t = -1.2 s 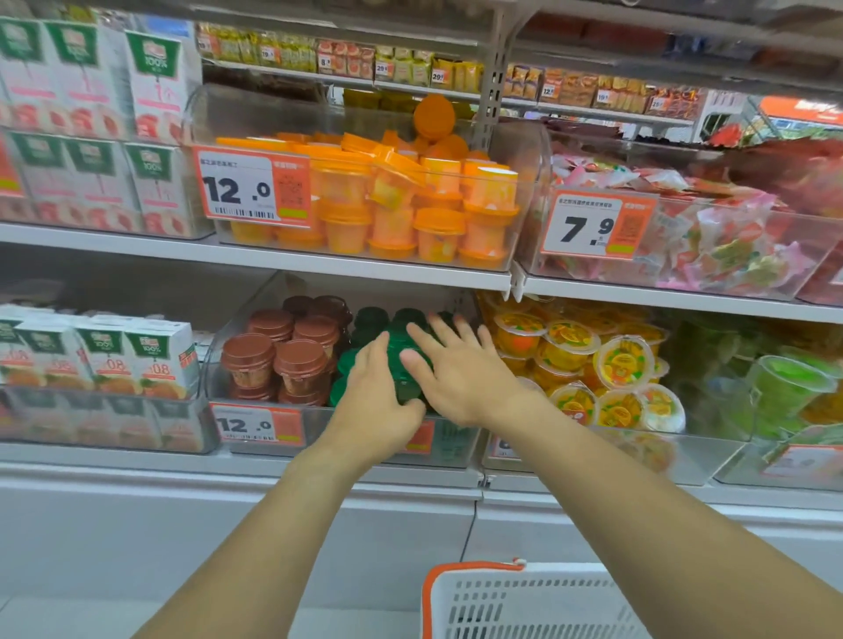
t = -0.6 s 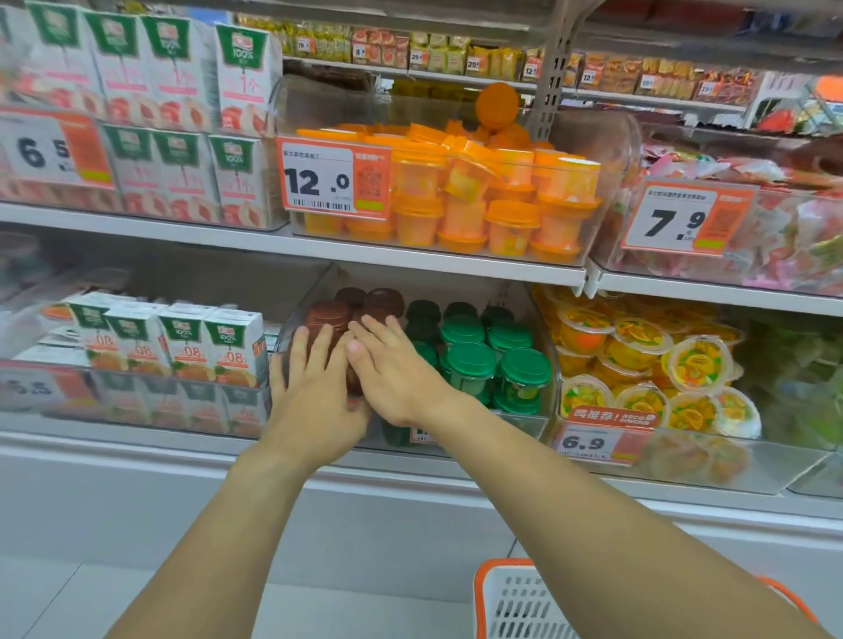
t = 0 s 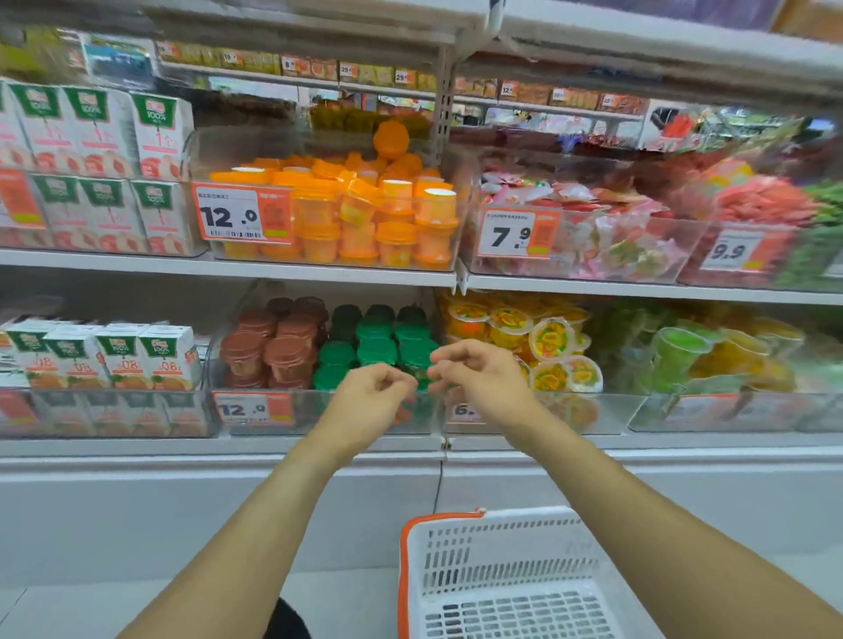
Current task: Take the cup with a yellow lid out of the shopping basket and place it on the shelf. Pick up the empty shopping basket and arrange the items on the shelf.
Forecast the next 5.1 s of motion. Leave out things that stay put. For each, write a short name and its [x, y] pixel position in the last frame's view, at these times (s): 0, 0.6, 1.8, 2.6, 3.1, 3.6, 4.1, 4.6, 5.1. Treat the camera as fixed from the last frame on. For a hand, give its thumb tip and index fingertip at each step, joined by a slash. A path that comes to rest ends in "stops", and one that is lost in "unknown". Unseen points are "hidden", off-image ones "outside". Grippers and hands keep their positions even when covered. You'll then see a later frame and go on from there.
white shopping basket with orange handles: [514, 589] [566, 637] [652, 540] outside outside outside outside outside outside
left hand: [406, 383]/[418, 387] [443, 580]/[404, 577] [676, 548]/[687, 569] outside outside outside outside outside outside
right hand: [437, 368]/[433, 361] [641, 566]/[639, 560] [670, 490]/[629, 531] outside outside outside outside outside outside

